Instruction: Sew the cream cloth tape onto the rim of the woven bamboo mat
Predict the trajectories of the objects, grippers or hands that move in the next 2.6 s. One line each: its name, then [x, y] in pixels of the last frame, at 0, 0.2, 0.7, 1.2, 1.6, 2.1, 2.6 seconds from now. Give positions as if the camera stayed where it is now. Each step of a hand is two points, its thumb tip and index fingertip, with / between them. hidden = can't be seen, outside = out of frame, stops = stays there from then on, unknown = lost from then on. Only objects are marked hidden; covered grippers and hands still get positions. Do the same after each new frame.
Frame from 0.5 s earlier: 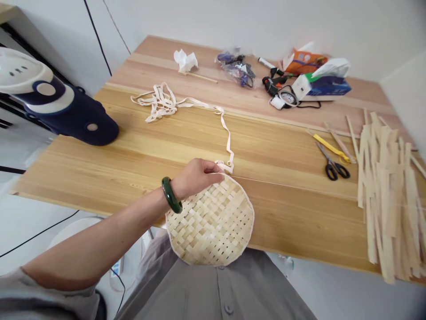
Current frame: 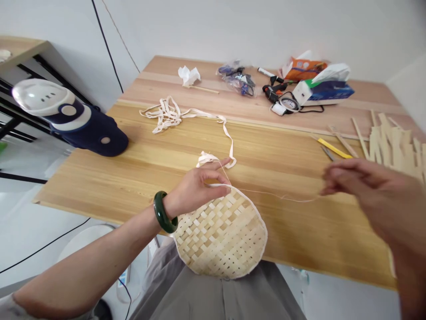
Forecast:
round woven bamboo mat: [220, 231] [220, 231] [215, 223] [218, 224] [221, 226] [224, 221] [220, 221]
cream cloth tape: [222, 120] [220, 117] [215, 118] [213, 133] [192, 121] [201, 125] [203, 126]
needle with cream thread: hidden [245, 183] [232, 169] [235, 176] [231, 171] [238, 176] [248, 178]
left hand: [233, 190]/[231, 194] [234, 190]/[234, 191] [204, 153]/[208, 157] [212, 144]/[214, 149] [181, 103]/[186, 103] [188, 139]/[194, 141] [223, 178]/[219, 184]

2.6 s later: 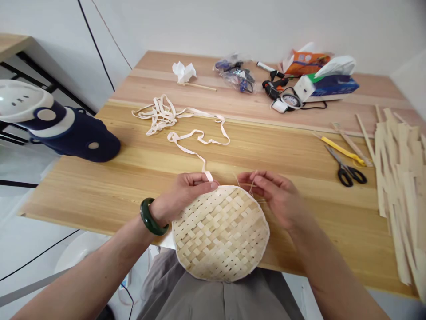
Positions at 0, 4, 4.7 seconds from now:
round woven bamboo mat: [220, 233] [205, 217] [201, 218]
needle with cream thread: [250, 185] [260, 188] [233, 190]
left hand: [223, 185]/[218, 191] [218, 185]/[223, 182] [215, 186]/[220, 176]
right hand: [255, 177]/[254, 179] [281, 179]/[281, 176] [240, 188]/[237, 189]

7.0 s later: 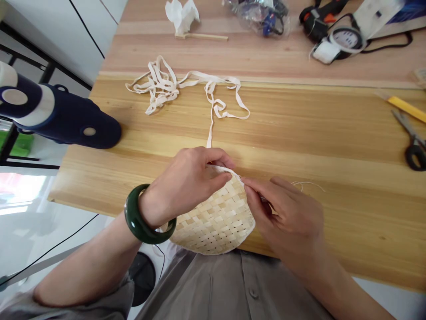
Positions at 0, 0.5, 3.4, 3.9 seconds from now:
round woven bamboo mat: [211, 212] [211, 212] [201, 224] [186, 228]
needle with cream thread: [242, 179] [241, 178] hidden [300, 181]
left hand: [227, 173]/[232, 170] [227, 173]/[235, 167] [208, 150]/[207, 153] [205, 150]/[210, 128]

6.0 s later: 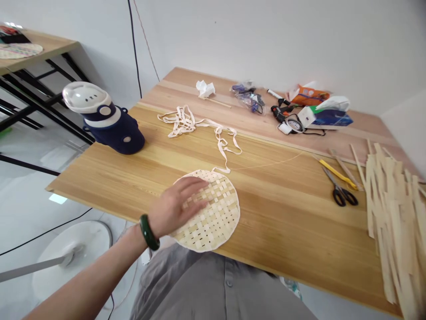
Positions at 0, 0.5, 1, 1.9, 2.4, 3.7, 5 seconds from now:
needle with cream thread: hidden [275, 156] [297, 132] [278, 164] [283, 163] [275, 156] [260, 164]
left hand: [205, 201]/[210, 185] [198, 257]/[208, 207] [208, 245]/[223, 210] [254, 156]/[257, 160] [278, 170]/[278, 173] [281, 168]/[277, 170] [236, 164]/[233, 175]

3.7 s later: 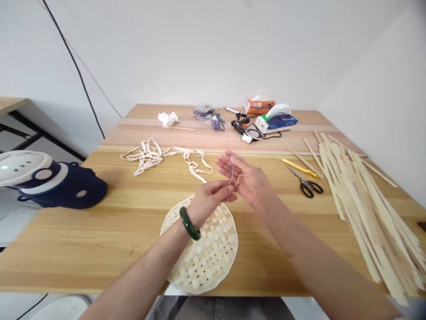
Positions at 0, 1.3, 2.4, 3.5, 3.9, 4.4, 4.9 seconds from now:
needle with cream thread: [232, 174] [221, 186] [222, 187] [218, 196] [217, 194] [210, 189] [213, 187]
black-handled scissors: [305, 183] [305, 183] [305, 183] [295, 192] [292, 195] [288, 189] [241, 187]
left hand: [238, 186]/[238, 186] [198, 192]/[199, 203] [218, 197]/[221, 197] [218, 207]/[223, 212] [218, 204]/[220, 211] [208, 196]/[212, 204] [213, 194]/[216, 202]
right hand: [230, 157]/[226, 153] [221, 197]/[225, 204] [229, 195]/[226, 201] unknown

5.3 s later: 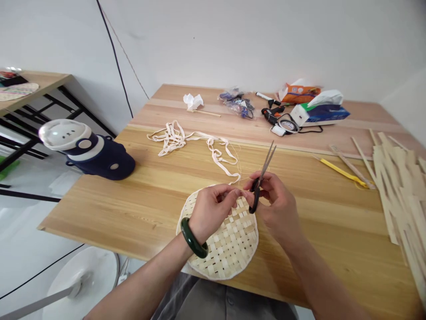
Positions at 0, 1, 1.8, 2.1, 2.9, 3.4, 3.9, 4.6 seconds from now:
needle with cream thread: [240, 183] [247, 177] [245, 182] [246, 182] [231, 180] [228, 175] [239, 169] [225, 170]
black-handled scissors: [260, 180] [266, 217] [266, 218] [268, 220] [327, 193] [346, 185] [373, 193] [373, 193]
left hand: [242, 191]/[244, 199] [240, 182]/[238, 189] [244, 193]/[243, 198] [246, 193]/[246, 198] [234, 185]/[231, 189] [223, 179]/[220, 182] [233, 170]/[238, 171] [220, 167]/[226, 167]
right hand: [242, 192]/[250, 179] [254, 227]/[241, 213] [248, 228]/[243, 224] [248, 230]/[250, 230] [315, 200]/[322, 191] [347, 189]/[351, 191] [262, 173]/[252, 168] [222, 172]/[221, 179]

